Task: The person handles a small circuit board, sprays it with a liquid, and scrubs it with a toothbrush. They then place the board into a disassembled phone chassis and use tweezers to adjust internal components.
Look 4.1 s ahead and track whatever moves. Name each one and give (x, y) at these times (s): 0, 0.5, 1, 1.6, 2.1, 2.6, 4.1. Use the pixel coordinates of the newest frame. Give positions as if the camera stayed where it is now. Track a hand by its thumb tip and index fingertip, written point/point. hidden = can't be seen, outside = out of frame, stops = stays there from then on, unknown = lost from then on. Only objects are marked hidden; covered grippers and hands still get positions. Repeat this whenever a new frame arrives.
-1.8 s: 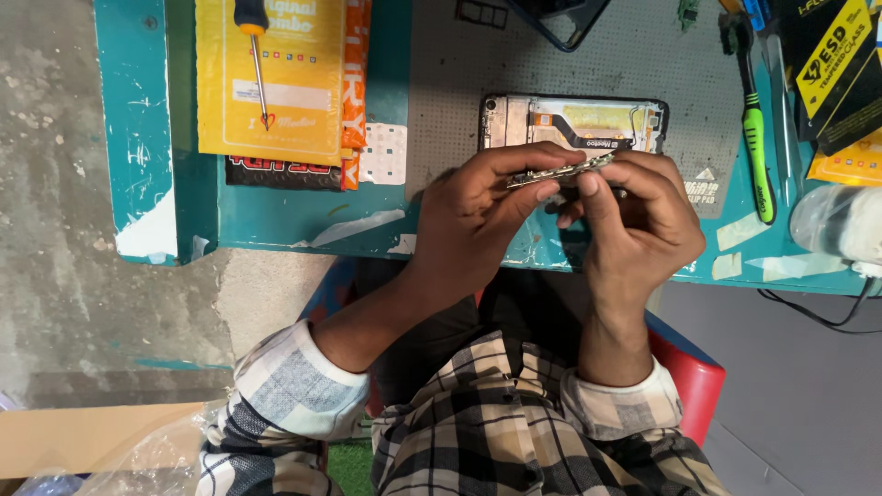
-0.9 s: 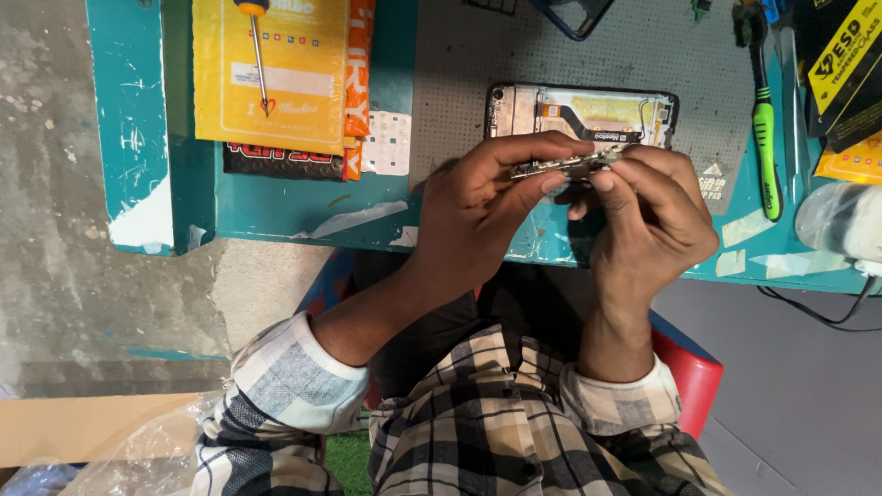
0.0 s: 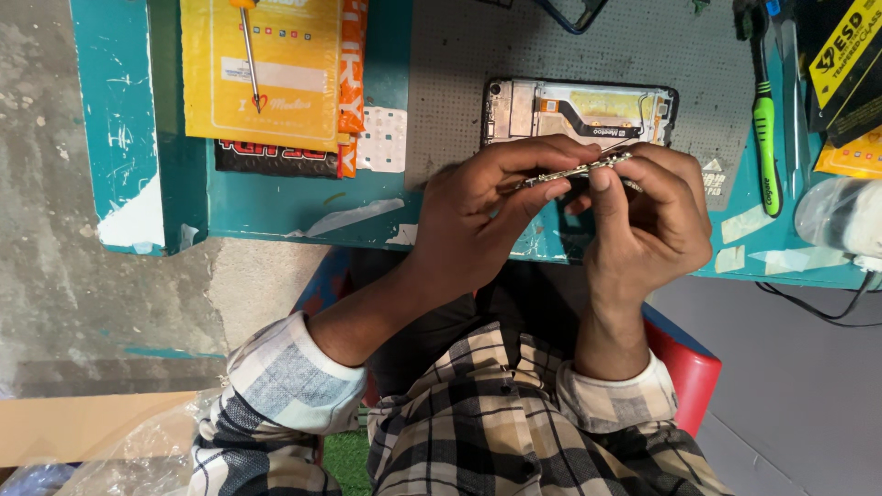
small green circuit board: (575, 171) (580, 172) (578, 179) (556, 153) (557, 159) (555, 162) (562, 169)
left hand: (554, 186)/(566, 171) (559, 189)/(570, 171) (552, 191)/(561, 178) (543, 178)/(547, 136) (543, 181)/(551, 146) (542, 179)/(548, 148) (559, 207)/(548, 121)
right hand: (599, 164)/(610, 168) (603, 166)/(617, 170) (598, 168)/(614, 172) (594, 170)/(606, 144) (587, 165)/(602, 148) (580, 166)/(596, 153) (588, 166)/(600, 170)

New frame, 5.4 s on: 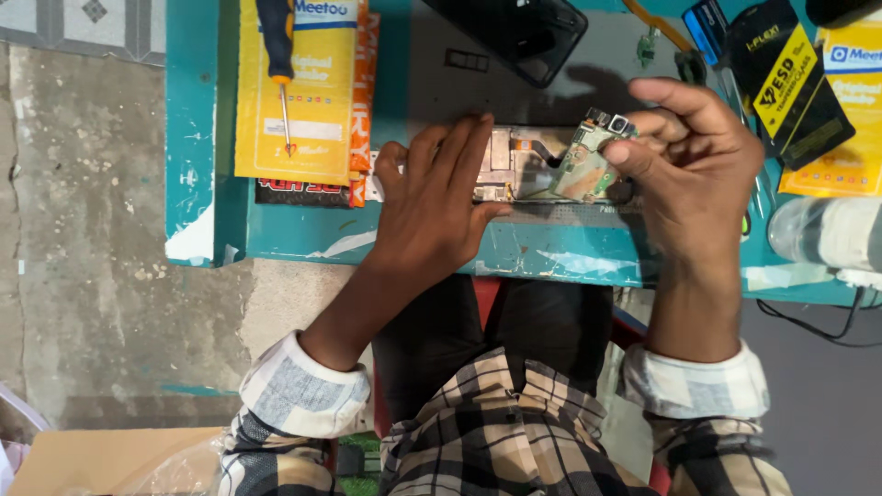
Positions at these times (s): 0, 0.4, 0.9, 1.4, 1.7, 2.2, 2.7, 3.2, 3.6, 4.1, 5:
small green circuit board: (593, 158) (595, 122) (550, 127) (527, 144) (516, 142) (508, 129) (500, 139) (489, 133) (491, 134) (491, 136) (488, 124)
left hand: (508, 210)/(481, 121) (503, 191)/(480, 99) (495, 183)/(476, 81) (496, 186)/(478, 81) (508, 196)/(496, 109) (502, 178)/(484, 108) (484, 155)/(475, 117) (472, 148)/(460, 112) (469, 142)/(461, 109) (468, 149)/(465, 118) (457, 133)/(461, 99)
right hand: (609, 142)/(638, 93) (611, 100)/(596, 41) (555, 115)/(554, 87) (537, 147)/(525, 104) (541, 118)/(541, 86) (547, 110)/(544, 98) (534, 113)/(533, 102) (499, 192)/(500, 89) (500, 178)/(514, 79) (511, 140)/(520, 63) (518, 107)/(517, 82)

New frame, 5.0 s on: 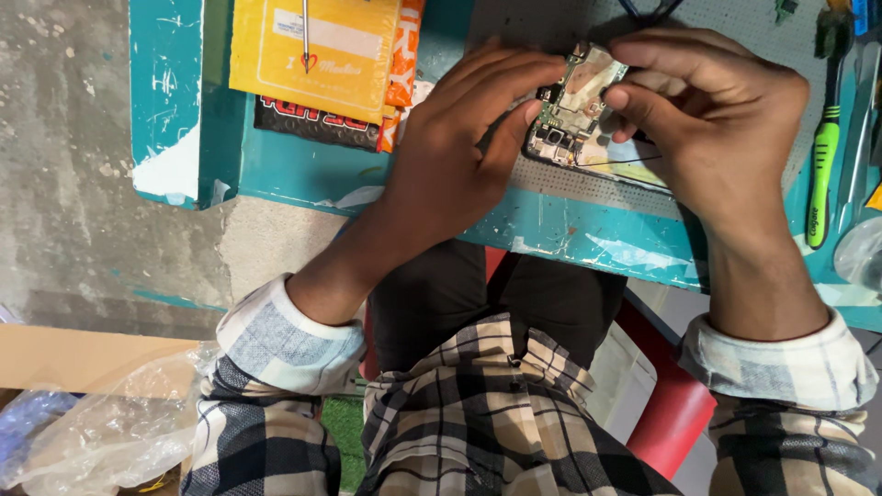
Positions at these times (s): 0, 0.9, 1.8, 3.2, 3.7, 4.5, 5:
small green circuit board: (575, 102) (590, 88) (605, 109) (537, 91) (536, 98) (548, 112) (557, 121)
metal tweezers: (861, 135) (861, 135) (861, 135) (723, 103) (693, 109) (684, 108) (686, 109)
left hand: (535, 108)/(554, 68) (531, 107)/(549, 71) (565, 150)/(563, 66) (521, 125)/(501, 84) (521, 129)/(505, 86) (528, 141)/(523, 93) (535, 143)/(535, 92)
right hand: (614, 84)/(623, 51) (648, 68)/(654, 38) (649, 87)/(667, 50) (693, 130)/(749, 88) (651, 119)/(738, 86) (645, 121)/(723, 82) (645, 123)/(726, 83)

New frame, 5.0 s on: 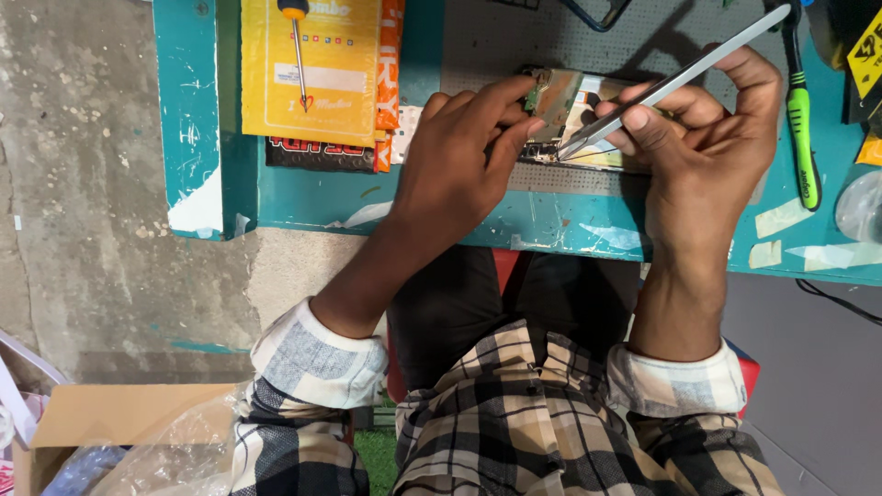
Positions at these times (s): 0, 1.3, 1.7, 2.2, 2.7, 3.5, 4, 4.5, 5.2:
metal tweezers: (674, 81) (681, 78) (685, 77) (735, 103) (627, 189) (608, 171) (661, 181) (652, 183) (680, 179)
left hand: (535, 130)/(528, 83) (529, 121)/(520, 57) (536, 132)/(547, 74) (547, 139)/(547, 66) (546, 137)/(549, 64) (543, 139)/(542, 66) (529, 135)/(541, 91) (532, 120)/(537, 85) (549, 203)/(537, 119)
right hand: (636, 97)/(706, 50) (641, 94)/(711, 48) (644, 92)/(713, 44) (673, 111)/(762, 110) (595, 167)/(649, 195) (578, 159)/(618, 191) (628, 175)/(685, 184) (614, 174)/(677, 178) (633, 172)/(706, 176)

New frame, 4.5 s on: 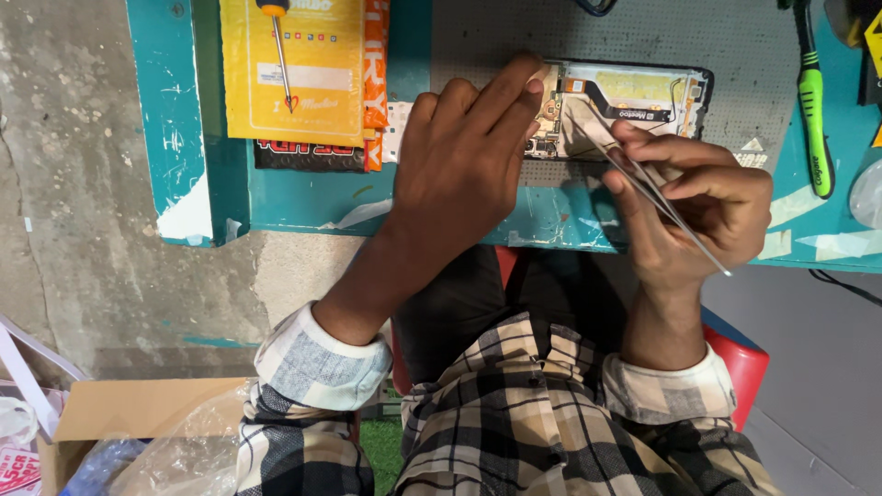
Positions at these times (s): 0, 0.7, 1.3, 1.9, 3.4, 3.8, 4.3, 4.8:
small green circuit board: (546, 110) (538, 106) (538, 106) (538, 106) (538, 106) (568, 86) (581, 146) (586, 164)
open phone chassis: (611, 112) (611, 112) (611, 112) (611, 112) (595, 117) (630, 124) (589, 195) (576, 215)
metal tweezers: (650, 193) (680, 191) (745, 188) (867, 119) (740, 105) stops
left hand: (529, 120)/(533, 84) (549, 204)/(534, 118) (550, 178)/(528, 115) (557, 168)/(529, 115) (451, 120)/(481, 61) (516, 137)/(508, 67) (562, 177)/(575, 138) (566, 189)/(572, 163)
right hand: (615, 174)/(681, 178) (635, 171)/(712, 175) (707, 173)/(784, 180) (809, 117)/(794, 116) (602, 193)/(656, 35) (598, 176)/(766, 57) (545, 244)/(686, 190) (624, 169)/(618, 154)

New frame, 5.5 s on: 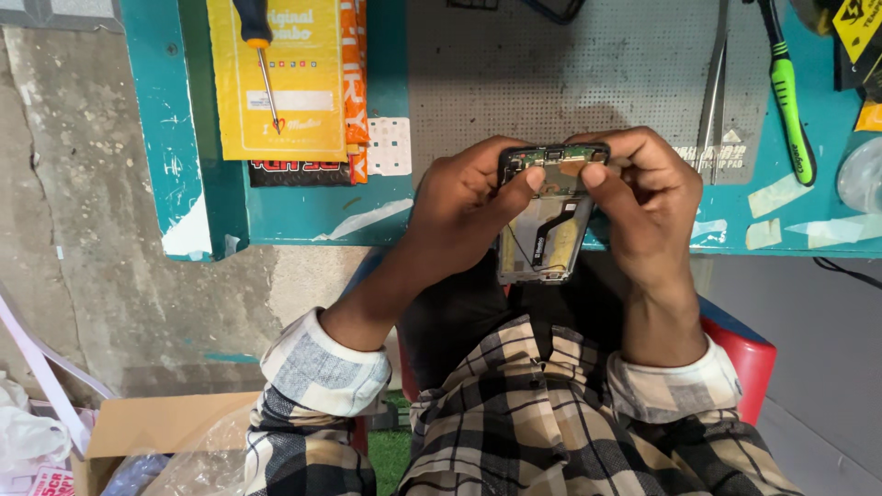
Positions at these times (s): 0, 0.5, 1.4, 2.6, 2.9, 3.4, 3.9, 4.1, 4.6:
small green circuit board: (557, 171) (558, 176) (565, 180) (555, 144) (554, 144) (521, 97) (519, 80) (499, 105) (502, 108)
open phone chassis: (549, 212) (551, 214) (557, 213) (551, 200) (552, 199) (544, 154) (572, 119) (558, 127) (566, 127)
left hand: (541, 178)/(540, 169) (544, 184)/(548, 171) (550, 190)/(553, 163) (531, 153)/(550, 141) (527, 149)/(548, 143) (482, 112)/(507, 92) (481, 119)/(471, 73) (487, 137)/(479, 93) (529, 181)/(522, 153)
right hand: (589, 166)/(589, 158) (607, 164)/(588, 166) (618, 166)/(591, 160) (588, 145)/(590, 115) (592, 141)/(597, 108) (521, 250)/(643, 179) (582, 192)/(710, 97) (587, 188)/(685, 73) (620, 152)/(652, 104)

